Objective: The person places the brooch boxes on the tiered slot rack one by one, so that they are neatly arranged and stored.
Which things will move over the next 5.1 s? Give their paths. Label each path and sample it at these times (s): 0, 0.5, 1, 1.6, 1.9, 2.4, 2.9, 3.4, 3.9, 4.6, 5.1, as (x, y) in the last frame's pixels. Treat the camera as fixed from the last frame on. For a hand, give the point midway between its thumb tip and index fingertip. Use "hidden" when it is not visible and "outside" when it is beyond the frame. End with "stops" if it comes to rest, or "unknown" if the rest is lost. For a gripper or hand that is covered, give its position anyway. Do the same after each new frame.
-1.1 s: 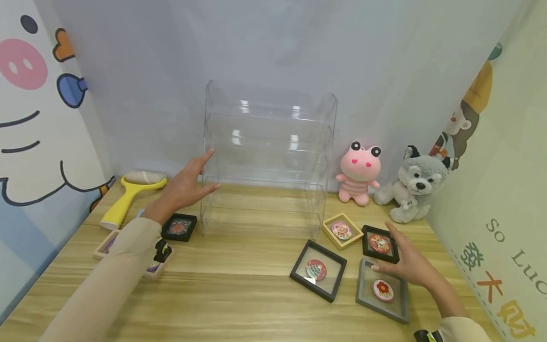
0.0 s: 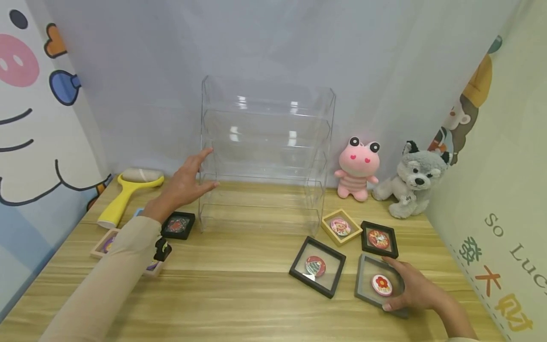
gray square box with red flower brooch: (382, 285) (381, 278) (384, 277) (382, 280) (381, 283) (386, 271) (383, 220) (357, 168) (329, 130) (305, 109) (300, 107)
right hand: (373, 275) (373, 269) (375, 267) (379, 270) (380, 270) (386, 258) (386, 207) (363, 157) (337, 122) (312, 101) (306, 98)

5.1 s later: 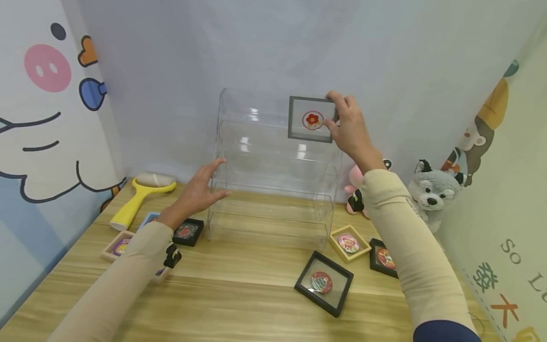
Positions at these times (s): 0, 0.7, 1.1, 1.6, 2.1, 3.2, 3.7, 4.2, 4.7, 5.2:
gray square box with red flower brooch: (313, 120) (311, 130) (310, 135) stops
right hand: (319, 112) (316, 121) (315, 125) (322, 126) (321, 124) (326, 183) (327, 220) (321, 246) (318, 260) (315, 269)

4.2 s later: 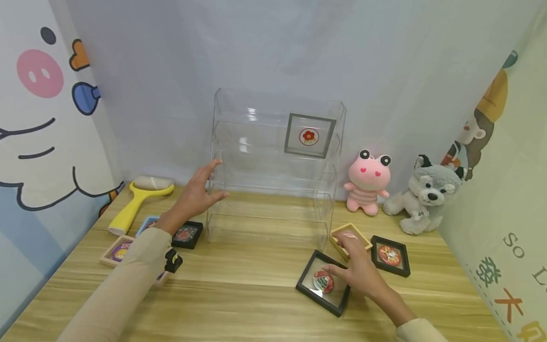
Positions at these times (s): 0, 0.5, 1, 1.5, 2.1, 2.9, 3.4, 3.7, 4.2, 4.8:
large black box with Christmas tree brooch: (325, 282) (324, 282) (324, 283) (323, 281) (323, 275) (325, 274) (326, 275) (327, 275) (325, 275) (323, 269)
right hand: (320, 245) (319, 260) (316, 269) (316, 267) (320, 265) (325, 263) (326, 260) (326, 258) (326, 258) (324, 252)

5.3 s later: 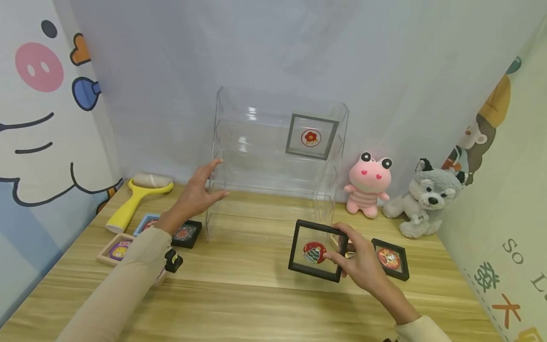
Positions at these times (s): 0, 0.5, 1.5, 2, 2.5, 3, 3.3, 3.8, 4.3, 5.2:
large black box with Christmas tree brooch: (317, 252) (312, 212) (282, 130) (264, 123) (256, 125) (249, 131) stops
right hand: (320, 236) (319, 201) (289, 122) (269, 115) (260, 115) (256, 121) (259, 120) (262, 118) (277, 118) (347, 202)

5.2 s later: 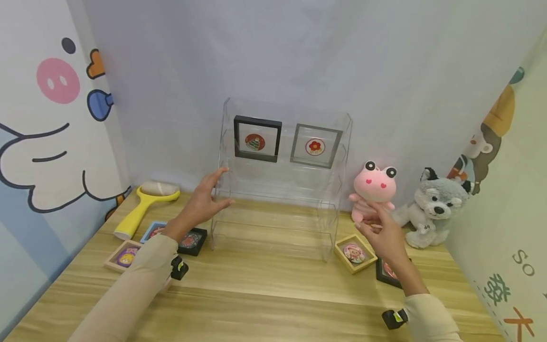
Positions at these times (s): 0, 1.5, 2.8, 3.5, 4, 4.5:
small yellow box with pink brooch: (355, 253) (354, 247) (358, 243) (374, 211) (348, 183) (304, 169)
right hand: (352, 210) (346, 242) (355, 238) (372, 209) (349, 181) (306, 163)

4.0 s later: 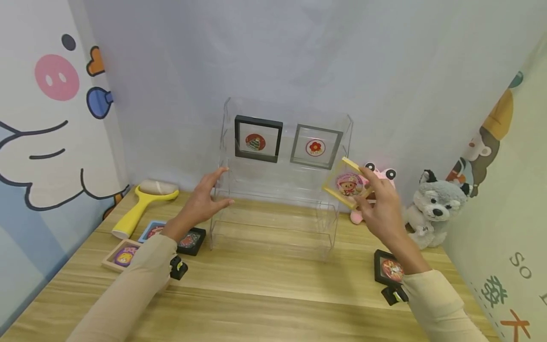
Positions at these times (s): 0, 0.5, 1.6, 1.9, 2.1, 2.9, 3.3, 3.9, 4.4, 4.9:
small yellow box with pink brooch: (349, 184) (305, 169) (254, 175) stops
right hand: (349, 182) (307, 164) (260, 167) (261, 169) (265, 167) (350, 193) (374, 221) (384, 250) (378, 252) (378, 260)

